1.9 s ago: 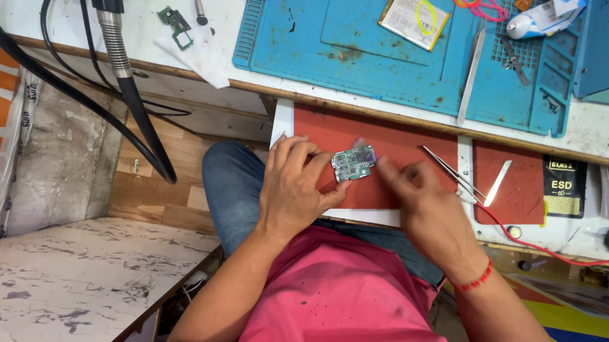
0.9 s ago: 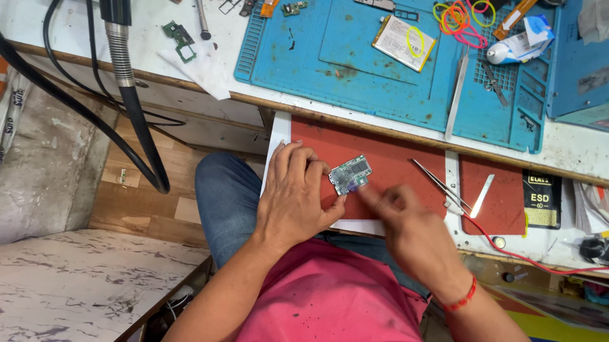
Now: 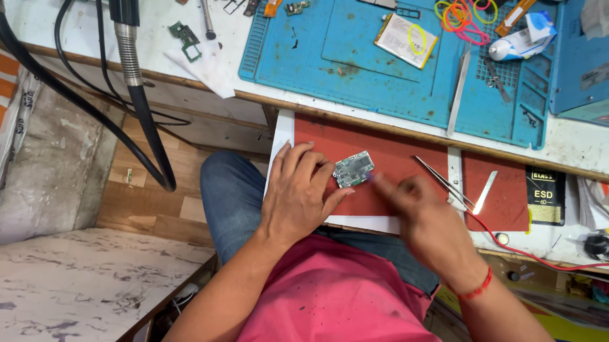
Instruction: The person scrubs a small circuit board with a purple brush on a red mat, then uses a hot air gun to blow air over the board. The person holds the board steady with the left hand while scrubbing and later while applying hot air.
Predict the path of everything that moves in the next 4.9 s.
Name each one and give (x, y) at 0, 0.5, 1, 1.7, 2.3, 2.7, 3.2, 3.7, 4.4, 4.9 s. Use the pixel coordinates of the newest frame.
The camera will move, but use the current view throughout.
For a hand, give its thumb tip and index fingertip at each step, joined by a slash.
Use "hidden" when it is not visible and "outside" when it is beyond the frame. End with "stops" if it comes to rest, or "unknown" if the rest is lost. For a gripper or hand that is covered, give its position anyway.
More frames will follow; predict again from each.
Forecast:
purple toothbrush: (370, 177) (376, 163) (374, 168) (374, 164) (360, 184) (369, 172) (365, 175) (357, 181) (375, 166) (376, 162)
left hand: (349, 196)/(330, 167) (349, 196)/(329, 169) (345, 198)/(327, 169) (347, 193)/(330, 169) (346, 193)/(331, 164) (348, 192)/(332, 164) (348, 193)/(331, 168) (345, 195)/(331, 172) outside (353, 189)/(335, 156)
right hand: (408, 212)/(378, 176) (404, 203)/(382, 168) (398, 207)/(380, 171) (400, 207)/(381, 168) (396, 211)/(367, 182) (395, 209)/(369, 177) (393, 208)/(370, 176) (397, 209)/(370, 176) (400, 203)/(378, 173) (404, 209)/(375, 176)

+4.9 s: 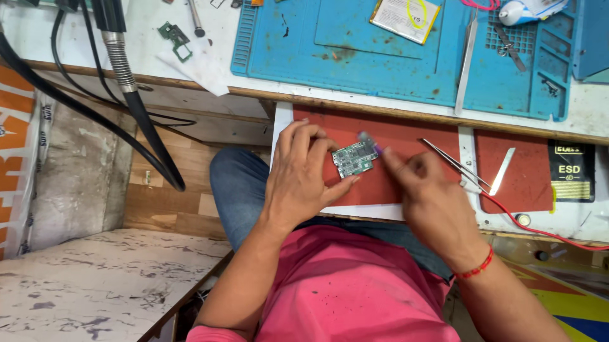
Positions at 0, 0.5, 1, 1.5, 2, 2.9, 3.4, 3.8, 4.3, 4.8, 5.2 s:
purple toothbrush: (380, 150) (374, 154) (368, 166) (362, 172) (358, 176) (370, 153) (371, 161) (380, 144) (379, 146) (375, 146) (363, 165)

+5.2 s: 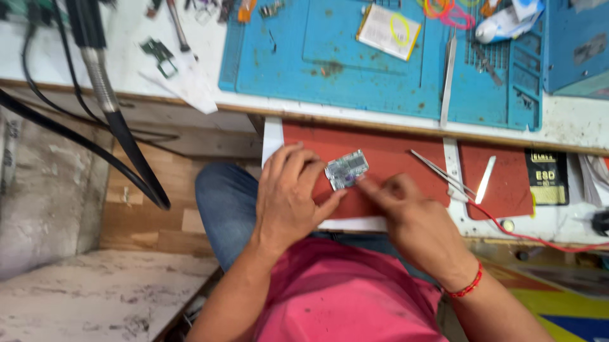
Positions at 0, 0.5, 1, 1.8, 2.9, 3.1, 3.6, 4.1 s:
purple toothbrush: (354, 178) (364, 166) (366, 170) (368, 171) (363, 161) (369, 160) (371, 161) (360, 177)

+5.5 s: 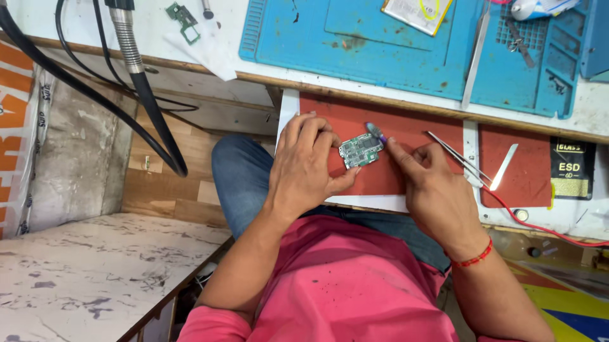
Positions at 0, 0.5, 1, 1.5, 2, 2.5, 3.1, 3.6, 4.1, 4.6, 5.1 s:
purple toothbrush: (383, 139) (387, 137) (381, 140) (377, 142) (376, 142) (372, 143) (362, 159) (359, 163) (358, 163) (361, 161) (365, 162)
right hand: (407, 183)/(386, 149) (409, 185)/(386, 151) (407, 186)/(379, 152) (404, 186)/(377, 152) (403, 186)/(376, 153) (401, 186)/(374, 152) (403, 187)/(374, 155) (403, 186)/(373, 158) (404, 190)/(372, 157) (405, 188)/(375, 155) (411, 190)/(381, 155)

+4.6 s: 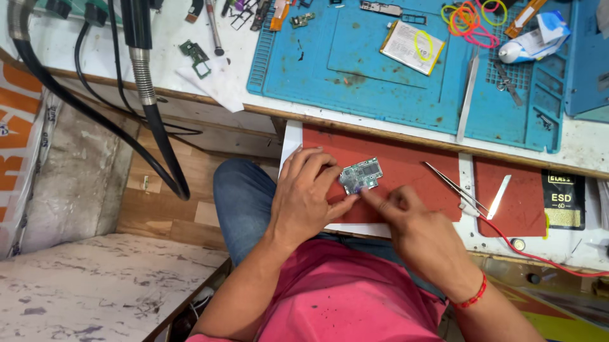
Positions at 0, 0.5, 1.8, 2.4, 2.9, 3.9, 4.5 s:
purple toothbrush: (359, 190) (363, 191) (384, 164) (359, 191) (354, 188) (360, 194) (379, 171)
right hand: (402, 218)/(372, 185) (408, 219)/(378, 185) (407, 207)/(384, 176) (399, 213)/(370, 182) (392, 210)/(366, 181) (399, 213)/(371, 184) (410, 218)/(381, 182)

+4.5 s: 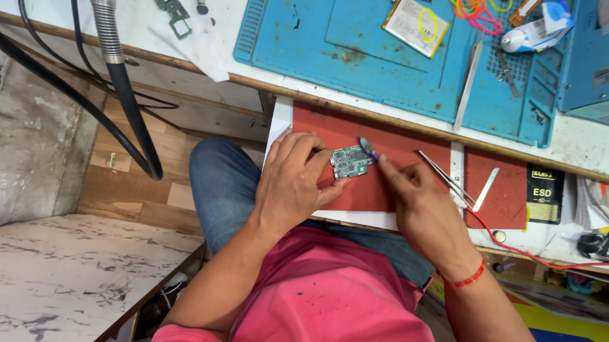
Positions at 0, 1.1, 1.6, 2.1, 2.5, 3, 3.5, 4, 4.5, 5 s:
purple toothbrush: (376, 156) (361, 171) (368, 164) (378, 152) (426, 169) (443, 192) stops
black hot air gun with hose: (103, 3) (103, 3) (103, 3) (103, 3) (103, 3) (266, 74) (351, 226) (281, 186) (304, 232) (268, 196)
left hand: (343, 181)/(331, 154) (343, 182)/(332, 153) (344, 182)/(331, 153) (345, 183)/(332, 155) (152, 34)/(99, 7) (254, 103)/(211, 80) (333, 289)/(310, 240) (270, 180)/(277, 178) (326, 232)/(324, 205) (302, 181)/(307, 165)
right hand: (404, 206)/(377, 167) (395, 200)/(371, 167) (398, 200)/(376, 163) (402, 193)/(383, 159) (428, 180)/(433, 175) (415, 199)/(458, 180) (367, 218)/(369, 202) (385, 185)/(390, 158) (335, 234)/(342, 190) (368, 180)/(354, 144)

